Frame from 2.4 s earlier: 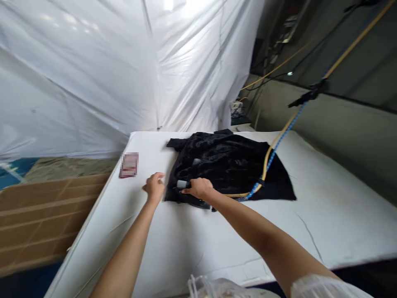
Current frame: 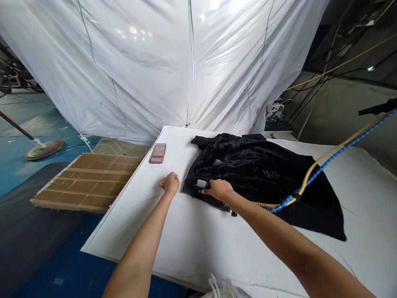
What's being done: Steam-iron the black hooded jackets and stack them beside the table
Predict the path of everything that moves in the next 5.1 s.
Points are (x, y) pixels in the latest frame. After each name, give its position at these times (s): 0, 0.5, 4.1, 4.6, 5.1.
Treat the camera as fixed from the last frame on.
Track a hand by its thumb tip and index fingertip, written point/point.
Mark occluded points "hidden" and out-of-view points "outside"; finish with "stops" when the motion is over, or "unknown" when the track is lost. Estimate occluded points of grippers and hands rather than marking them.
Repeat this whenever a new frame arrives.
black hooded jacket: (261, 176) (261, 176) (266, 163) (271, 168) (273, 179)
black steam iron: (214, 197) (254, 209) outside stops
left hand: (176, 178)/(178, 178) (204, 172)/(208, 171) (231, 169)/(229, 154) (219, 173)/(206, 168) (219, 187)/(217, 180)
right hand: (201, 191)/(210, 189) (244, 199)/(252, 199) (292, 163)/(303, 163) (326, 194)/(329, 198) (345, 225)/(339, 215)

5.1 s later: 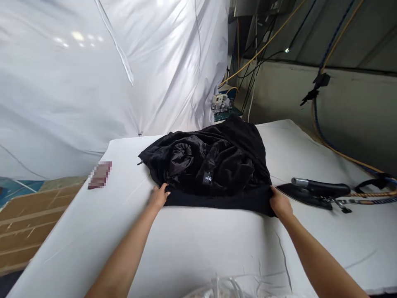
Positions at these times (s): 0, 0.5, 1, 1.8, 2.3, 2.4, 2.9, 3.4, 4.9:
black steam iron: (311, 194) (311, 194) (311, 194) (311, 194) (316, 191) (318, 190) (264, 205) (254, 205) (204, 199)
left hand: (167, 190)/(166, 183) (218, 209)/(226, 197) (236, 207)/(243, 209) (254, 206)/(257, 196) (254, 204)/(254, 194) (250, 201)/(253, 192) (207, 204)/(212, 202) (201, 203)/(197, 192) (168, 189)/(168, 185)
right hand: (273, 191)/(271, 183) (260, 211)/(248, 197) (282, 208)/(271, 202) (297, 189)/(294, 183) (312, 181)/(317, 183) (312, 182)/(316, 185) (259, 200)/(264, 196) (247, 200)/(252, 194) (194, 191)/(202, 186)

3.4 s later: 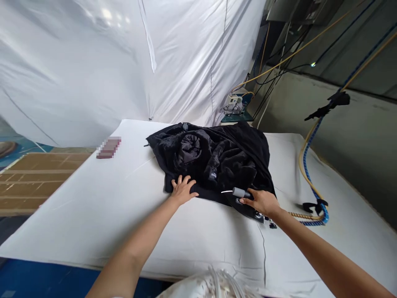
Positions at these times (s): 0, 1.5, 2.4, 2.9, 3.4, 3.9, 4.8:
black hooded jacket: (216, 166) (219, 161) (211, 158) (210, 158) (210, 158) (210, 158) (207, 160)
black steam iron: (247, 204) (201, 188) (188, 186) (176, 179) (168, 173) (185, 181) (179, 189)
left hand: (197, 192)/(196, 182) (169, 174)/(170, 170) (165, 167)/(164, 160) (154, 158)/(153, 154) (130, 159)/(129, 152) (140, 164)/(140, 158) (160, 185)/(159, 180)
right hand: (241, 198)/(247, 195) (194, 179)/(202, 177) (180, 178)/(189, 176) (169, 170)/(178, 169) (159, 163)/(169, 164) (176, 170)/(186, 172) (169, 181)/(180, 179)

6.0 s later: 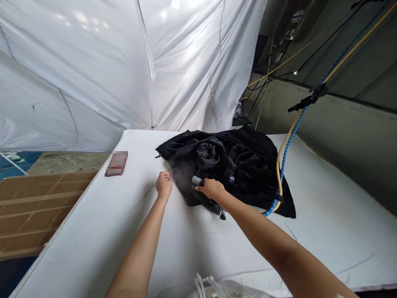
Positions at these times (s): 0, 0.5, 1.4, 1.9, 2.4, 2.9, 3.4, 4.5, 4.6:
black hooded jacket: (230, 168) (230, 168) (226, 166) (229, 167) (230, 169) (238, 172) (231, 169) stops
black steam iron: (207, 197) (232, 204) (264, 203) (299, 211) (324, 209) (306, 207) (286, 213) (268, 209) (266, 208)
left hand: (168, 179)/(168, 174) (184, 190)/(177, 182) (191, 185)/(195, 182) (245, 205)/(247, 204) (272, 210)/(271, 205) (258, 205)/(264, 208) (230, 200)/(229, 194) (227, 187)/(234, 180) (225, 186)/(232, 179)
right hand: (196, 187)/(204, 185) (220, 192)/(228, 192) (257, 195)/(259, 190) (289, 199)/(291, 201) (316, 197)/(315, 199) (301, 201)/(299, 198) (280, 208)/(279, 202) (261, 203)/(260, 197) (260, 202)/(259, 197)

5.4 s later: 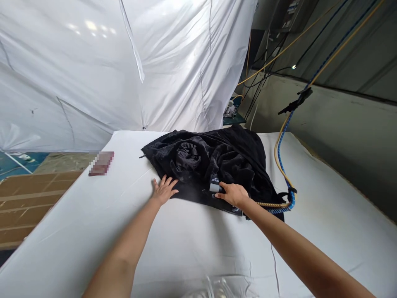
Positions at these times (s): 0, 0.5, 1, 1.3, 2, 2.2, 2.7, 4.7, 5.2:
black hooded jacket: (214, 167) (214, 167) (214, 169) (214, 169) (211, 170) (211, 170) (211, 170) (218, 147) (208, 160)
black steam iron: (223, 199) (212, 198) (208, 198) (200, 198) (239, 212) (255, 218) (294, 231) hidden (317, 207)
left hand: (176, 190)/(177, 181) (170, 180)/(171, 176) (171, 184)/(170, 173) (168, 186)/(172, 174) (167, 177)/(166, 169) (196, 177)/(197, 169) (217, 183)/(220, 169) (173, 168)/(179, 156) (178, 188)/(182, 178)
right hand: (216, 194)/(219, 187) (205, 191)/(210, 185) (200, 190)/(206, 185) (192, 191)/(198, 186) (228, 201)/(235, 196) (244, 204)/(251, 202) (280, 213)/(287, 214) unknown

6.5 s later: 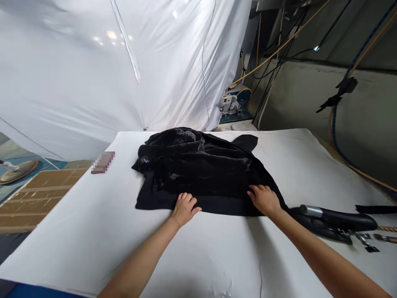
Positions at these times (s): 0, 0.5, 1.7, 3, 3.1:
black steam iron: (326, 223) (326, 223) (327, 205) (232, 208) (225, 207)
left hand: (199, 207)/(197, 201) (175, 211)/(181, 213) (221, 209)/(220, 193) (172, 201)/(173, 193) (172, 201)/(172, 192)
right hand: (249, 190)/(249, 183) (251, 199)/(251, 193) (318, 190)/(321, 190) (220, 200)/(228, 193) (214, 201)/(221, 192)

